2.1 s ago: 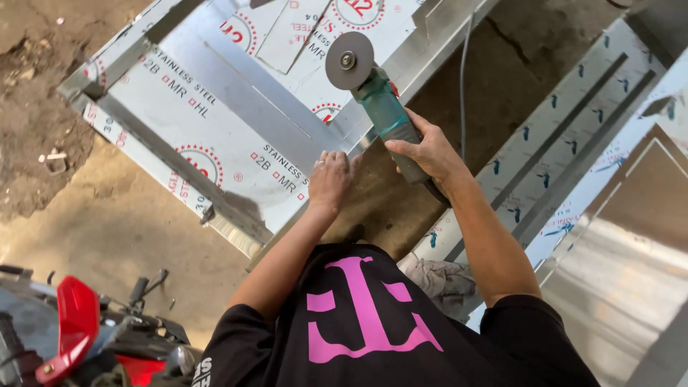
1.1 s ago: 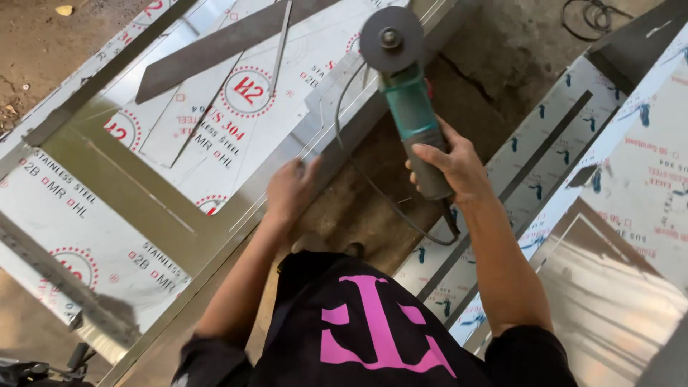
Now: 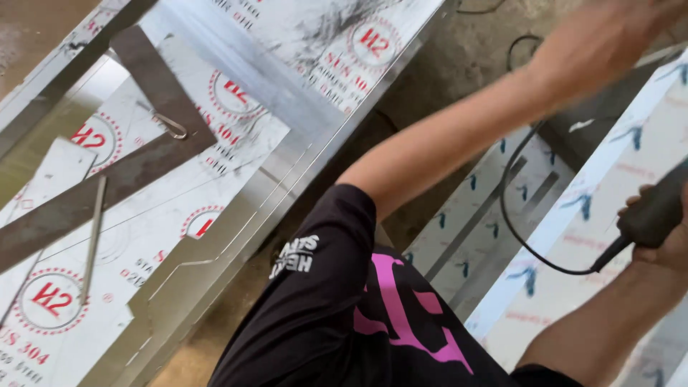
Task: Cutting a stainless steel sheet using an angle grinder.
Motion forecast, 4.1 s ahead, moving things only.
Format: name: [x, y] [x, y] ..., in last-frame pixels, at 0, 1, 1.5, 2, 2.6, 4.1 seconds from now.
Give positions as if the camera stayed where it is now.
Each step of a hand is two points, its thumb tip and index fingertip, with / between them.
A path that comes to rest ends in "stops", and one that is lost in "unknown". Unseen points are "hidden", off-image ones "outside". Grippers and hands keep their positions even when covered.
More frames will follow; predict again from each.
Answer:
teal angle grinder: [661, 204] [330, 107] [327, 106] [327, 105] [321, 115] [320, 117]
right hand: [679, 211]/[652, 200] [351, 138]/[344, 92] [358, 131]/[353, 108] [352, 128]/[341, 89] [349, 138]/[336, 96] [351, 141]/[337, 96]

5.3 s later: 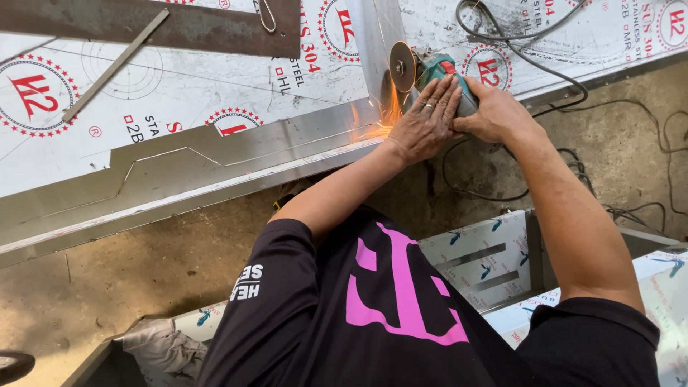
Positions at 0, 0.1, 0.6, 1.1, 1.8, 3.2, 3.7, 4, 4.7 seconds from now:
teal angle grinder: [441, 77] [441, 76] [437, 67] [448, 63] [456, 48] [457, 6] outside [458, 2] [457, 46]
left hand: [464, 132]/[456, 85] [464, 133]/[456, 85] [462, 126]/[452, 80] [464, 128]/[460, 79] [467, 119]/[466, 67] [466, 87]/[466, 29] [464, 79]/[463, 22] [465, 80]/[464, 24] [466, 120]/[464, 69]
right hand: [453, 126]/[464, 77] [453, 126]/[463, 76] [452, 117]/[466, 66] [454, 112]/[474, 65] [458, 101]/[481, 52] [457, 64]/[486, 11] [457, 56]/[484, 4] [459, 59]/[485, 5] [457, 99]/[483, 50]

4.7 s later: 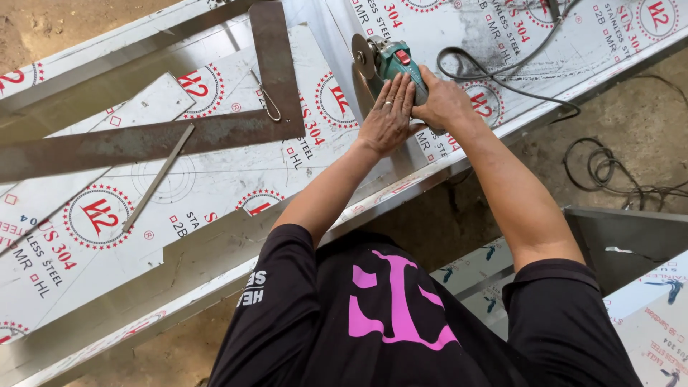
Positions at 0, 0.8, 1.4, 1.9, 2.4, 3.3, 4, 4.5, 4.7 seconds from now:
teal angle grinder: [398, 65] [399, 83] [400, 89] [400, 89] [400, 84] [405, 92] stops
left hand: [426, 126]/[409, 82] [426, 146]/[408, 108] [422, 146]/[408, 108] [423, 148]/[410, 109] [425, 146]/[409, 109] [428, 152]/[412, 116] stops
right hand: [412, 109]/[424, 61] [412, 121]/[423, 76] [415, 126]/[423, 80] [418, 126]/[423, 78] [415, 120]/[425, 74] [421, 130]/[426, 83] [426, 132]/[430, 85] stops

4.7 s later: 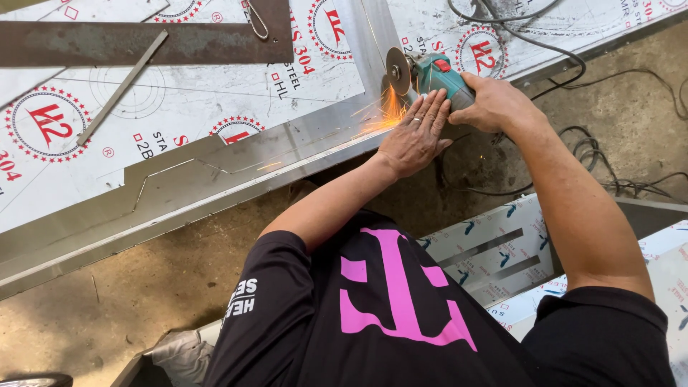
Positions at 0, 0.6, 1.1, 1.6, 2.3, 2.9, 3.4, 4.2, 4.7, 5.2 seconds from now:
teal angle grinder: [439, 77] [440, 78] [438, 77] [436, 75] [429, 69] [428, 63] [428, 55] [428, 50] [429, 41] [424, 26]
left hand: [450, 142]/[445, 100] [450, 141]/[443, 100] [449, 140]/[441, 99] [448, 136]/[439, 97] [444, 127]/[434, 90] [442, 122]/[432, 86] [445, 122]/[430, 83] [446, 128]/[428, 89] [444, 136]/[432, 96] [442, 142]/[431, 101]
right hand: [452, 121]/[465, 71] [451, 123]/[462, 71] [450, 121]/[459, 74] [444, 119]/[454, 74] [443, 113]/[455, 64] [440, 109]/[452, 60] [435, 100]/[452, 49] [432, 95]/[453, 42] [433, 86]/[455, 33] [430, 74]/[450, 19]

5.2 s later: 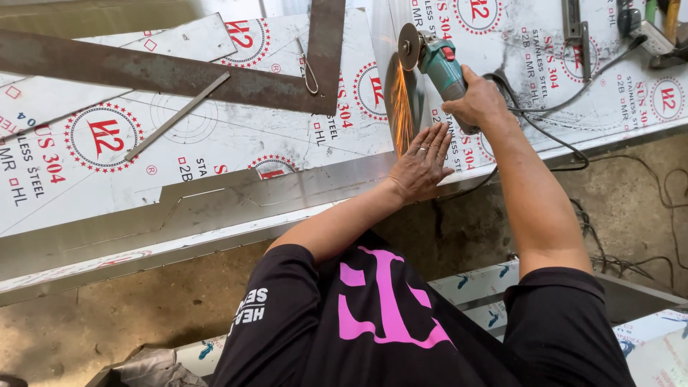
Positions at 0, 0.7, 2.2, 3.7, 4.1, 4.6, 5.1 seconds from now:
teal angle grinder: [443, 68] [437, 47] [429, 14] [451, 88] [457, 99] [464, 121] [461, 124]
left hand: [453, 169]/[446, 132] [450, 171]/[448, 135] [446, 175]/[446, 138] [464, 181]/[465, 144] [456, 192]/[458, 156] [460, 188]/[459, 151] [463, 187]/[464, 150]
right hand: [445, 109]/[466, 65] [439, 89]/[461, 43] [428, 56]/[451, 12] [458, 130]/[476, 85] [465, 141]/[484, 95] [473, 162]/[486, 115] [471, 166]/[483, 124]

